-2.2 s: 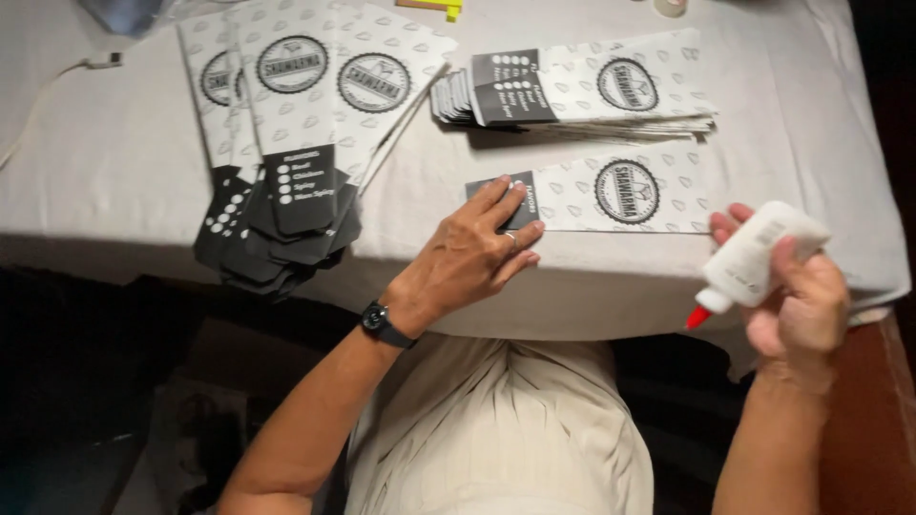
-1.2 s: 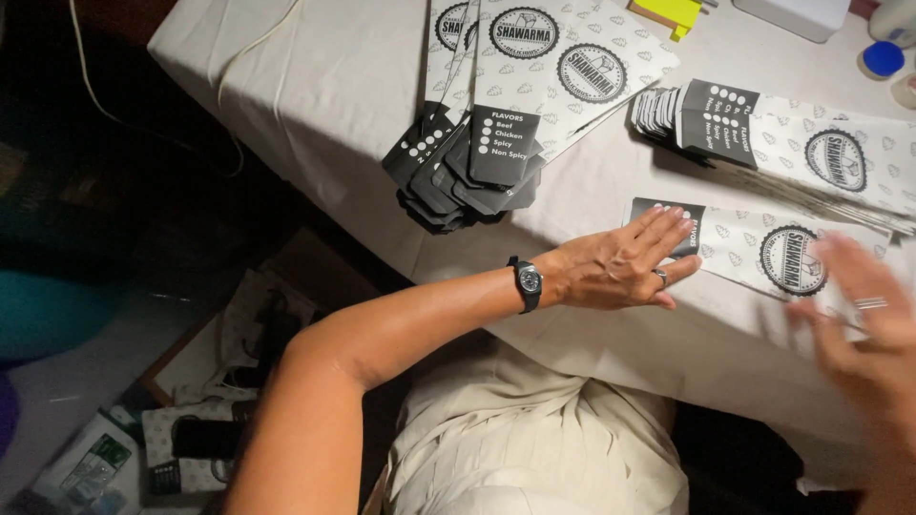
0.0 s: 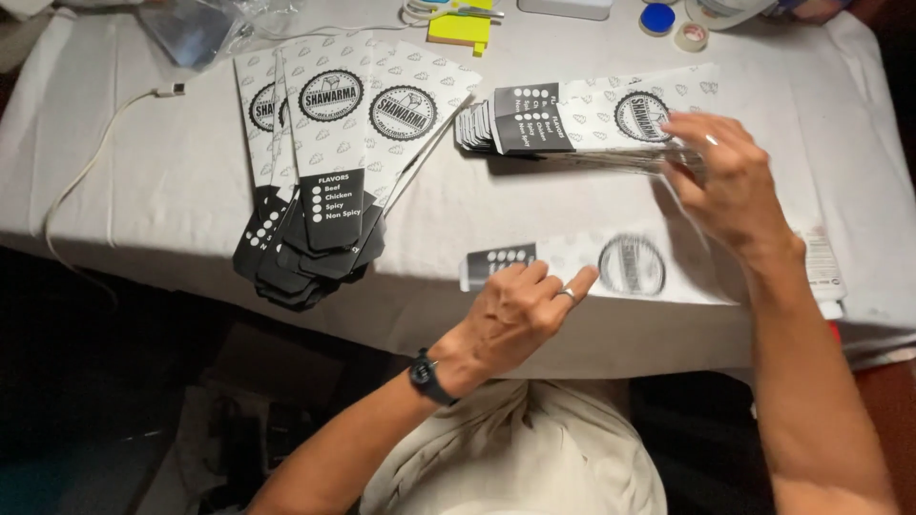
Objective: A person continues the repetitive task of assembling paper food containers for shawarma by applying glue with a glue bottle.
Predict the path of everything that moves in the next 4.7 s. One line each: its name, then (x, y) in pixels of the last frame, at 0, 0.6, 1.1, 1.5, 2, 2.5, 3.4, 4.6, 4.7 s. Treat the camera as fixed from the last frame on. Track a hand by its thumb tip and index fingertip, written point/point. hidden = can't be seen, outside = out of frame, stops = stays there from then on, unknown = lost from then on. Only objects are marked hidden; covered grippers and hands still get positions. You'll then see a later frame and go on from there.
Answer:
white glue bottle with red tip: (822, 272) (854, 264) (883, 257) (724, 251) (836, 273) (574, 236) (793, 303) (801, 240) (814, 263)
printed shawarma paper sleeve: (595, 267) (378, 140) (371, 140) (371, 140) (371, 140) (371, 140) (371, 140) hidden hidden
printed shawarma paper sleeve: (611, 114) (623, 228) (622, 227) (626, 225) (627, 223) (637, 217) (622, 227) (380, 141) (376, 143)
left hand: (547, 276)/(590, 265) (367, 155)/(371, 128) (561, 244)/(555, 237) (555, 210)/(543, 217) (553, 205)/(542, 214) (546, 201)/(540, 207) (544, 277)/(559, 256) (366, 188)/(381, 159) (492, 212)/(485, 199)
right hand: (666, 170)/(665, 133) (754, 244)/(768, 221) (872, 267)/(907, 251) (710, 269)/(762, 260) (810, 281)/(883, 294) (566, 250)/(602, 230) (818, 297)/(807, 273) (776, 246)/(805, 221) (794, 260)/(854, 236)

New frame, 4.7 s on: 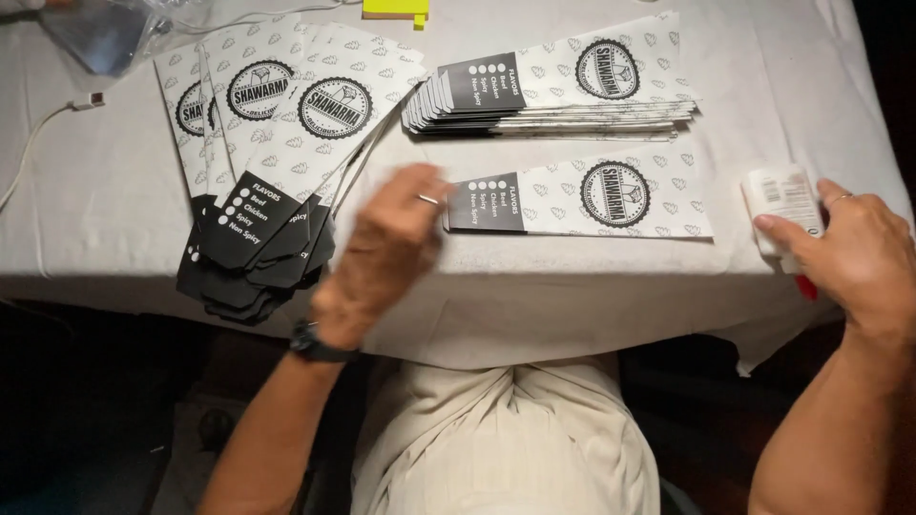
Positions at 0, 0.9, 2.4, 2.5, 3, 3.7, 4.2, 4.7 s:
white glue bottle with red tip: (784, 217) (691, 208) (779, 203) (789, 203) (776, 210) stops
left hand: (441, 202)/(433, 188) (497, 188)/(488, 193) (498, 242)/(503, 227) (493, 239)/(499, 226) (487, 224)/(484, 220) (510, 230)/(499, 224) (517, 212)/(492, 161) (456, 224)/(447, 160)
right hand: (764, 217)/(823, 186) (688, 223)/(738, 215) (802, 178)/(842, 154) (774, 195)/(801, 166) (639, 236)/(637, 227) (579, 232)/(587, 166) (585, 231)/(607, 151) (680, 223)/(670, 155)

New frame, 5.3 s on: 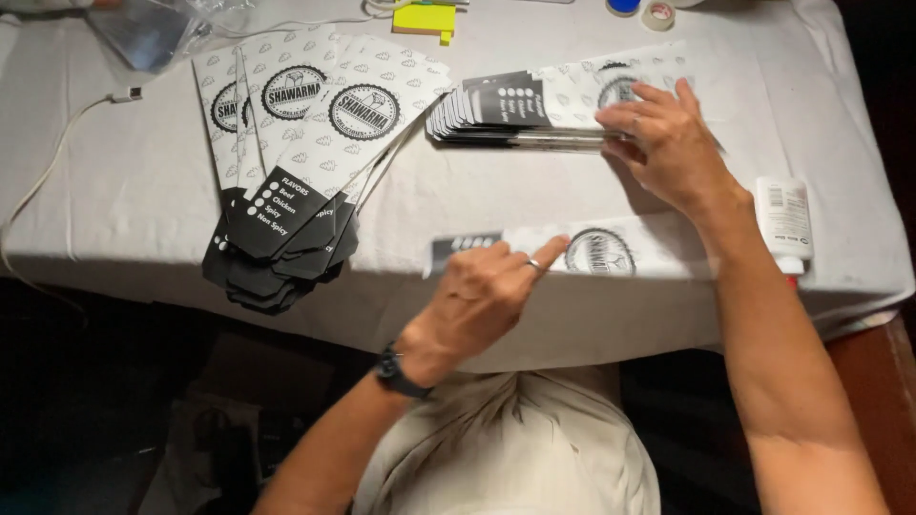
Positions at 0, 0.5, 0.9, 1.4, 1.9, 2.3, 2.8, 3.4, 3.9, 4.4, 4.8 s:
white glue bottle with red tip: (783, 225) (780, 228) (840, 219) (782, 252) (724, 246) (816, 250) (560, 235) (787, 221) (780, 227) stops
printed shawarma paper sleeve: (567, 253) (329, 144) (327, 146) (327, 146) (327, 146) (327, 146) (327, 146) (327, 146) (327, 146) (327, 146) hidden
printed shawarma paper sleeve: (594, 94) (612, 215) (609, 215) (591, 219) (596, 213) (597, 205) (600, 188) (595, 220) (593, 219) (557, 259) (349, 123)
printed shawarma paper sleeve: hidden (591, 99) (591, 99) (591, 99) (591, 99) (591, 99) (591, 99) (591, 99) (591, 99) (589, 99) (600, 173)
left hand: (521, 253)/(556, 228) (272, 148)/(266, 100) (546, 259)/(547, 237) (522, 254)/(530, 234) (518, 215)/(515, 215) (515, 208)/(505, 212) (513, 196)/(509, 204) (532, 260)/(541, 253) (530, 275)/(539, 254) (489, 270)/(487, 266) (275, 156)/(242, 114)
right hand: (613, 152)/(601, 120) (770, 223)/(805, 197) (827, 227)/(850, 218) (766, 266)/(840, 249) (705, 260)/(759, 244) (788, 254)/(860, 261) (543, 251)/(582, 229) (793, 211)/(841, 174) (628, 295)/(662, 227) (645, 147)/(643, 121) (611, 210)/(599, 183)

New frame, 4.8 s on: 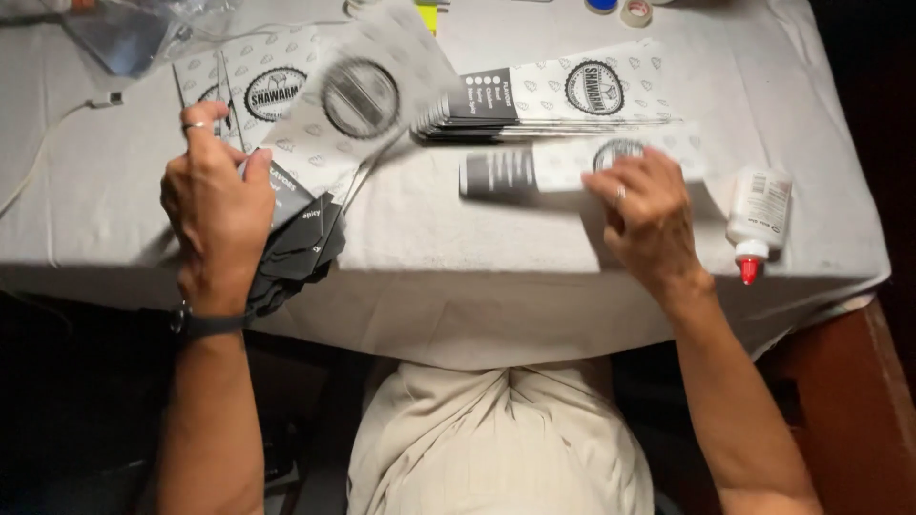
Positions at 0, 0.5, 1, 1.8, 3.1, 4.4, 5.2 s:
white glue bottle with red tip: (759, 217) (758, 214) (752, 231) (789, 227) (761, 214) (761, 214) (777, 229)
printed shawarma paper sleeve: (587, 166) (586, 205) (585, 209) (590, 206) (581, 211) (319, 129) (319, 135)
printed shawarma paper sleeve: (563, 92) (563, 92) (563, 92) (563, 92) (563, 92) (573, 199) (574, 213)
left hand: (264, 157)/(229, 116) (513, 238)/(516, 217) (518, 210)/(496, 215) (512, 197)/(508, 198) (521, 259)/(526, 239) (269, 164)/(256, 142) (510, 215)/(506, 217)
right hand: (599, 202)/(586, 176) (745, 221)/(779, 194) (745, 241)/(793, 227) (768, 232)/(827, 236) (627, 241)/(633, 195) (600, 235)/(600, 202) (781, 244)/(855, 230)

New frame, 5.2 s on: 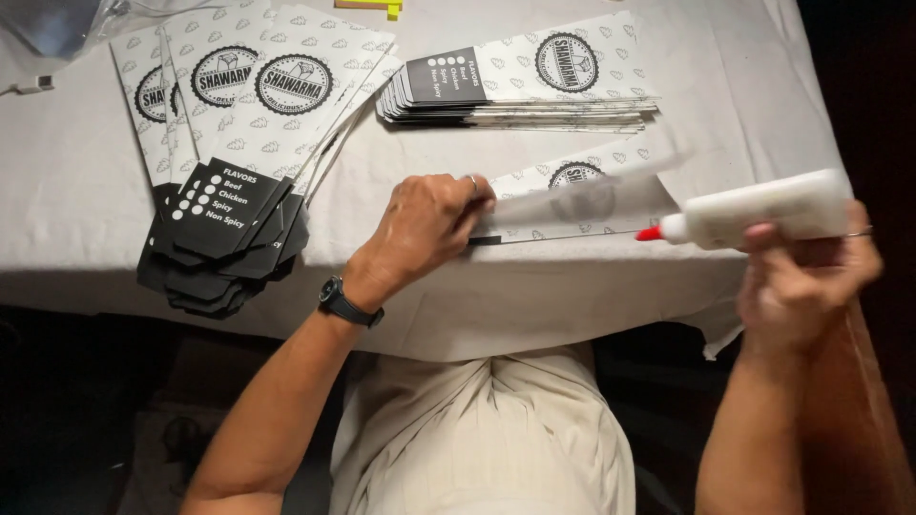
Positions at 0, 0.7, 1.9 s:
white glue bottle with red tip: (756, 212) (770, 204) (720, 192)
left hand: (486, 204)/(481, 206) (477, 184)/(471, 191) (496, 266)/(505, 237)
right hand: (759, 226)/(831, 210) (754, 207)/(813, 216) (735, 170)/(759, 145)

